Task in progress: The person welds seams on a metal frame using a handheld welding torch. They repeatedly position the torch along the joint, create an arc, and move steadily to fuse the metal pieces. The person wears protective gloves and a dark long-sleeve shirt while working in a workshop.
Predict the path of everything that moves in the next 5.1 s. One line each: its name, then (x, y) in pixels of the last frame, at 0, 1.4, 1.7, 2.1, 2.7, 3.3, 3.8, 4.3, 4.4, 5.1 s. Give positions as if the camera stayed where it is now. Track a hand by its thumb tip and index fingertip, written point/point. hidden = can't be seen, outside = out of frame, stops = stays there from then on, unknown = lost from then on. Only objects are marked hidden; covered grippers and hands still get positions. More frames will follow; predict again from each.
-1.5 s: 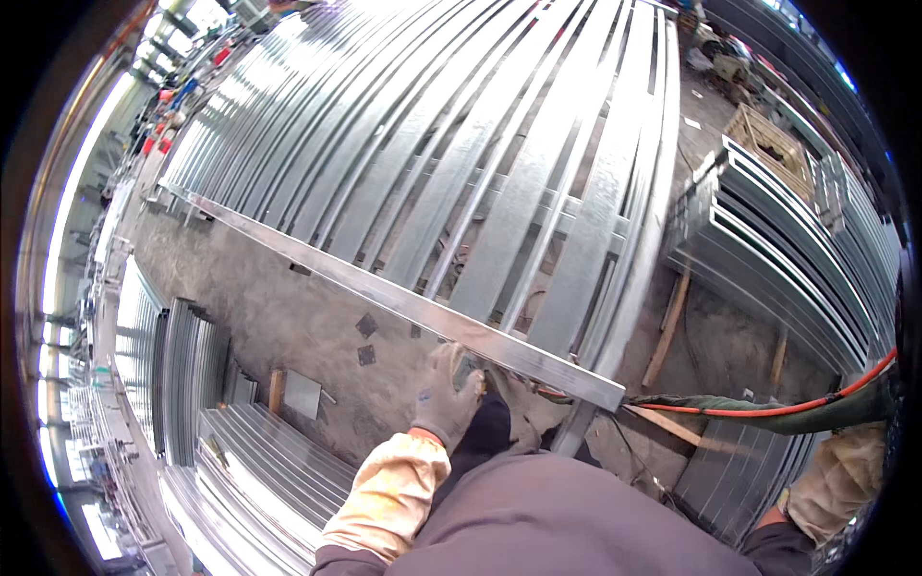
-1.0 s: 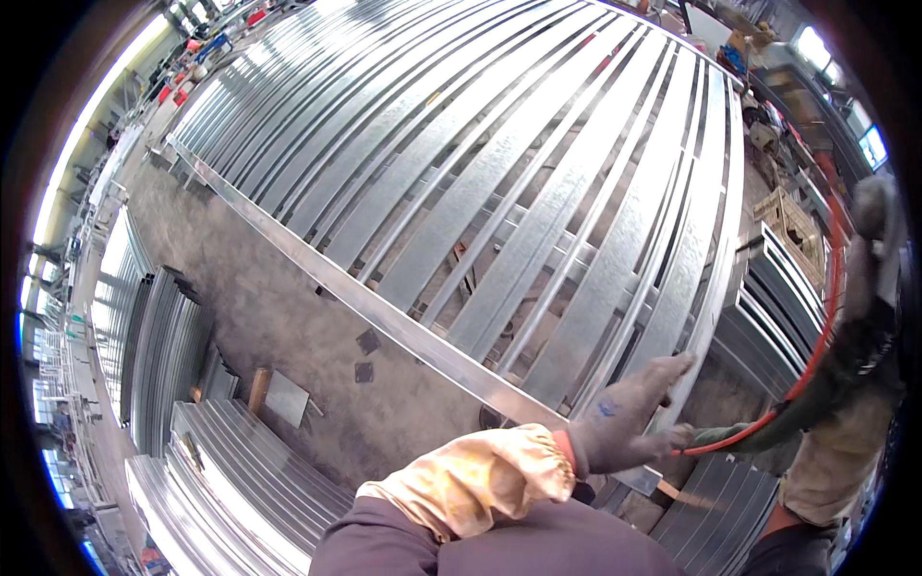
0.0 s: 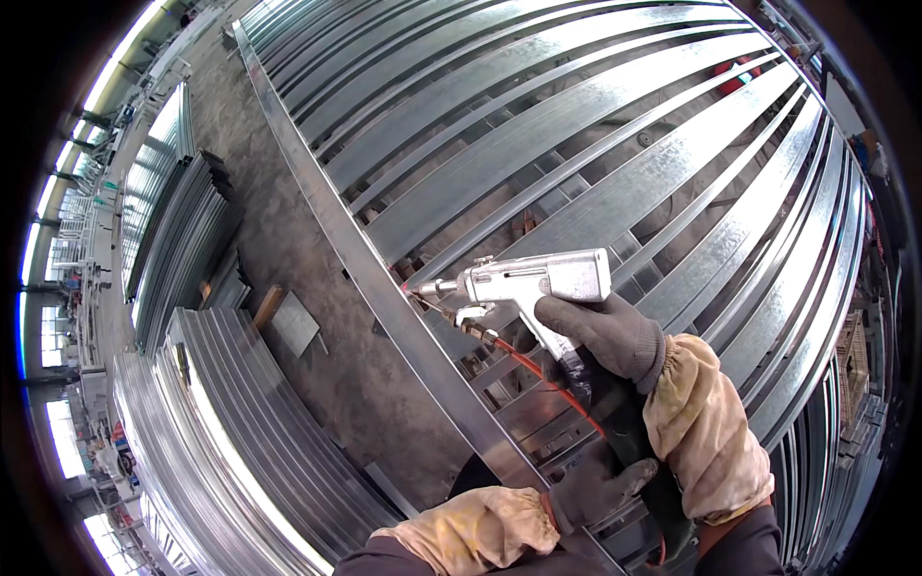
silver handheld welding torch with hose: (536, 285) (532, 282) (534, 283) (536, 285) (547, 301) (549, 302) (552, 304) (557, 311) (559, 312) (562, 318)
left hand: (651, 464)/(652, 461) (644, 463)/(647, 458) (647, 463)/(651, 454) (649, 469)/(654, 458) (662, 473)/(659, 480) (662, 475)/(659, 485) (665, 475)/(661, 485) (663, 482)/(665, 483) (665, 481)/(663, 485) (666, 483)/(661, 490)
right hand: (541, 308)/(528, 298) (533, 307)/(518, 300) (534, 308)/(520, 302) (537, 311)/(523, 305) (552, 326)/(538, 322) (551, 330)/(536, 322) (554, 333)/(541, 329) (559, 342)/(543, 334) (561, 342)/(544, 335) (563, 348)/(550, 343)

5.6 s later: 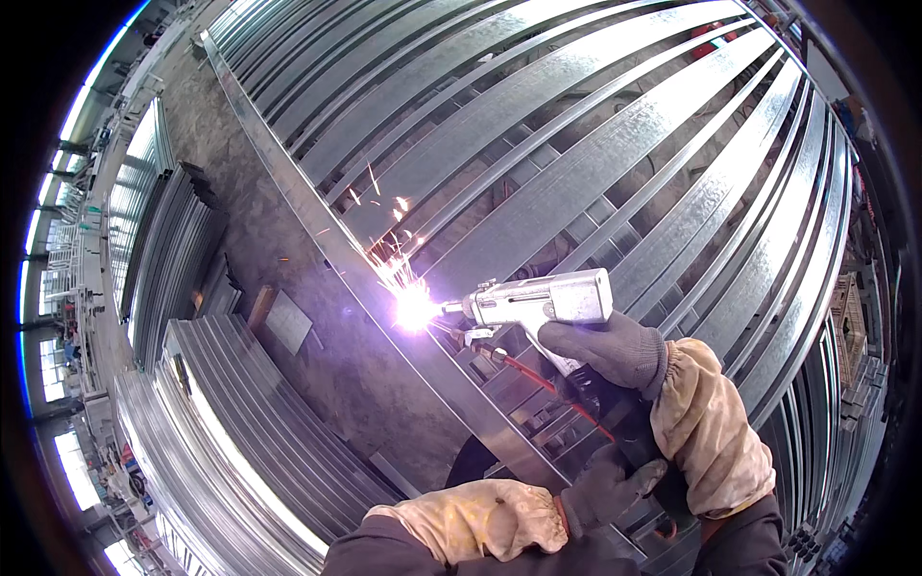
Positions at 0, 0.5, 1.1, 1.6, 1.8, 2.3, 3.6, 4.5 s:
silver handheld welding torch with hose: (542, 304) (546, 307) (551, 318) (557, 323) (558, 325) (563, 333) (580, 372) (588, 383)
left hand: (661, 464)/(660, 469) (663, 466)/(661, 472) (666, 472)/(661, 478) (663, 477)/(661, 482) (665, 477)/(663, 481) (667, 484)/(661, 491) (664, 508)/(659, 513) (670, 513)/(660, 522)
right hand: (545, 335)/(536, 336) (548, 337)/(536, 333) (554, 348)/(538, 339) (559, 355)/(542, 344) (560, 358)/(543, 347) (563, 367)/(545, 351) (585, 399)/(570, 396) (589, 412)/(575, 407)

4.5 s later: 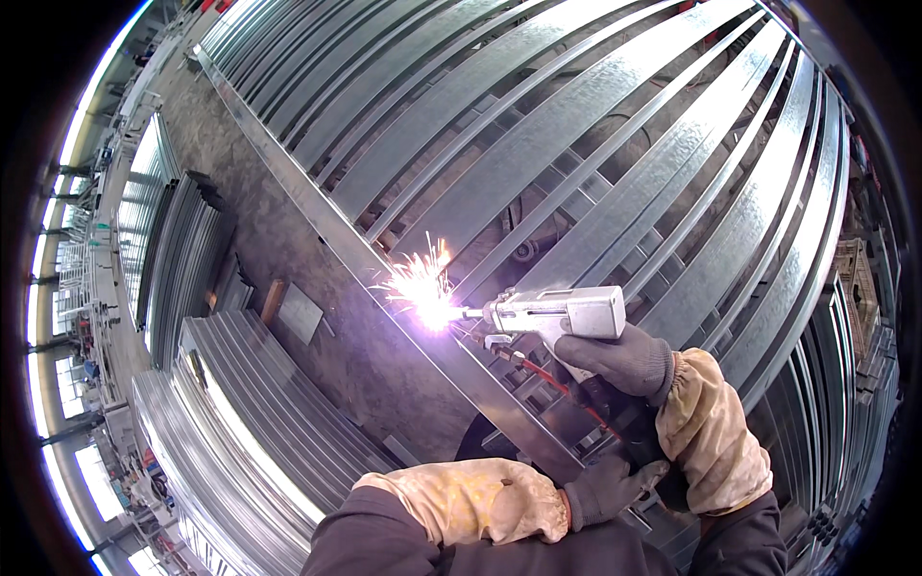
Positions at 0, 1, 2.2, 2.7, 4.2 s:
silver handheld welding torch with hose: (559, 317) (578, 341) (590, 355) (595, 362) (609, 377)
left hand: (667, 465)/(658, 478) (669, 486)/(652, 497) (673, 494)/(652, 508) (680, 497)/(654, 514) (683, 513)/(659, 521)
right hand: (560, 344)/(550, 344) (583, 371)/(570, 365) (593, 385)/(576, 373) (599, 391)/(582, 385) (611, 408)/(595, 404)

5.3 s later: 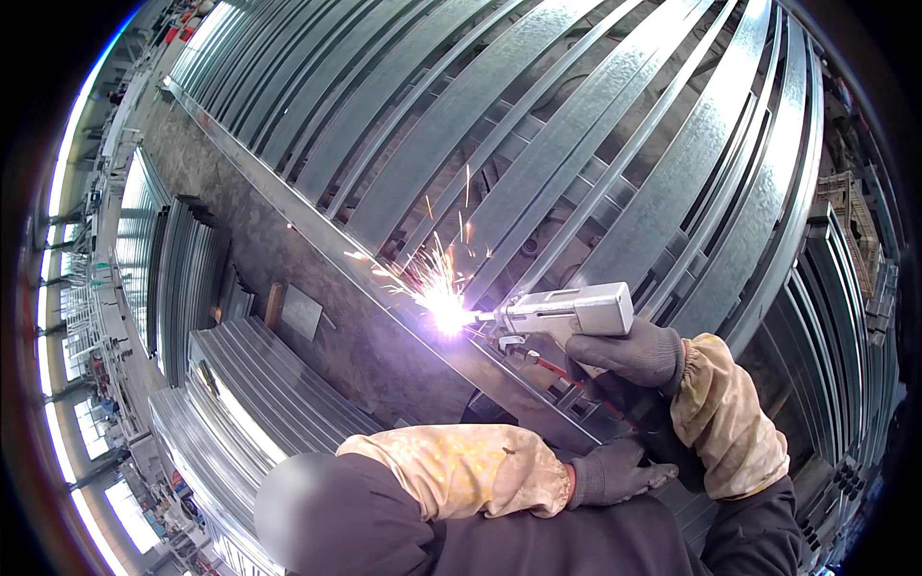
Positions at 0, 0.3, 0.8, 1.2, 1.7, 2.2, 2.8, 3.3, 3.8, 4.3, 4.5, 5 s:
silver handheld welding torch with hose: (568, 315) (572, 318) (578, 325) (594, 339) (595, 338) (599, 338) (604, 345) (606, 357) (670, 409) (768, 551) (783, 574) hidden
left hand: (673, 473)/(649, 480) (677, 475)/(651, 485) (680, 480)/(658, 488) (682, 491)/(664, 496) (681, 492)/(668, 490) (682, 494)/(669, 493) (690, 496)/(676, 495) (683, 498)/(674, 494) (639, 515)/(647, 486) (568, 517)/(576, 493) (573, 510)/(581, 482) (603, 527)/(601, 501)
right hand: (572, 345)/(565, 350) (576, 347)/(567, 349) (584, 357)/(569, 350) (601, 372)/(585, 370) (602, 373)/(582, 358) (603, 373)/(584, 361) (610, 378)/(588, 369) (612, 394)/(593, 378) (671, 454)/(664, 412) (736, 567)/(768, 542) outside/(768, 564) outside/(813, 571)

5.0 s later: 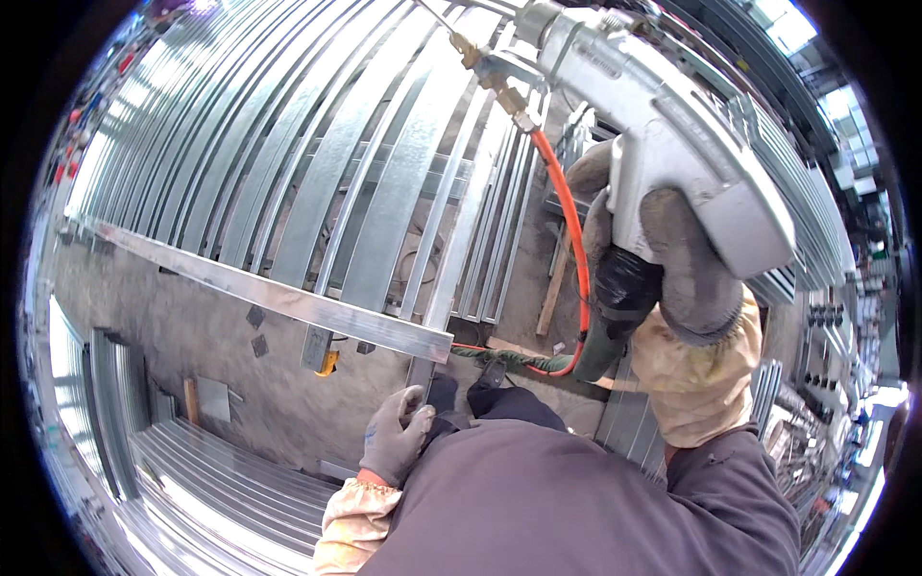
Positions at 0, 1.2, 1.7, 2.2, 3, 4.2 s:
silver handheld welding torch with hose: (663, 151) (306, 119) (307, 191) (299, 204) (302, 203) (307, 202)
left hand: (433, 414)/(420, 389) (503, 161)/(511, 164) (498, 196)/(496, 192) (477, 197)/(477, 193) (467, 189)/(479, 194) (482, 194)/(493, 197)
right hand: (647, 195)/(618, 166) (323, 119)/(323, 138) (326, 191)/(320, 201) (324, 205)/(308, 210) (337, 207)/(310, 209) (339, 208)/(316, 211)

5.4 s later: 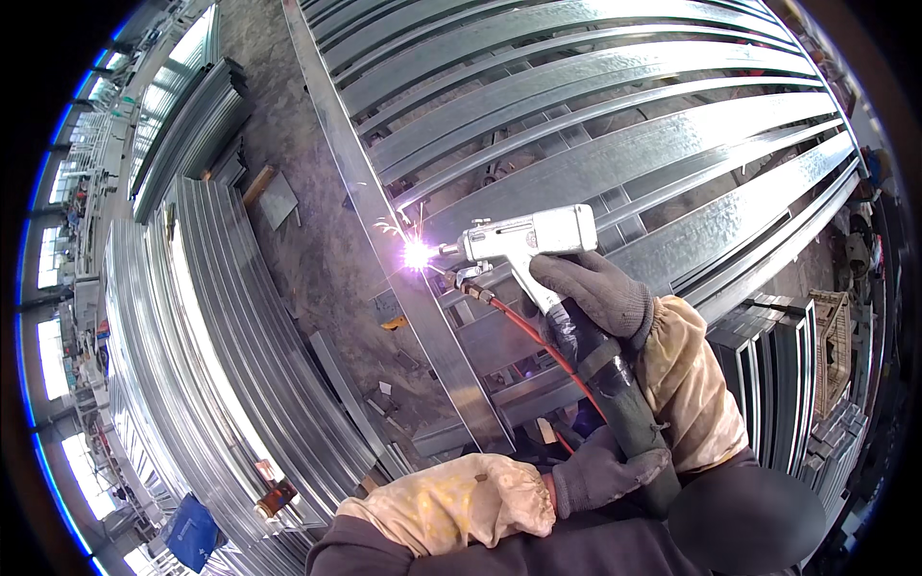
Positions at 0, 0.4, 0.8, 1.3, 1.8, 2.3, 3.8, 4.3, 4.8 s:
silver handheld welding torch with hose: (527, 240) (530, 246) (533, 253) (535, 261) (537, 272) (554, 289) (560, 309) (563, 315) (570, 330)
left hand: (661, 455)/(663, 449) (662, 464)/(663, 457) (661, 473)/(662, 464) (660, 478)/(659, 470) (655, 484)/(656, 477) (653, 507)/(655, 489) (653, 519)/(652, 493) (655, 524)/(654, 502) (654, 536)/(636, 533)
right hand: (549, 289)/(525, 263) (552, 297)/(528, 271) (554, 306)/(530, 277) (552, 306)/(532, 281) (548, 304)/(533, 291) (562, 317)/(543, 305) (569, 341)/(554, 327) (571, 348)/(554, 331) (579, 363)/(561, 349)

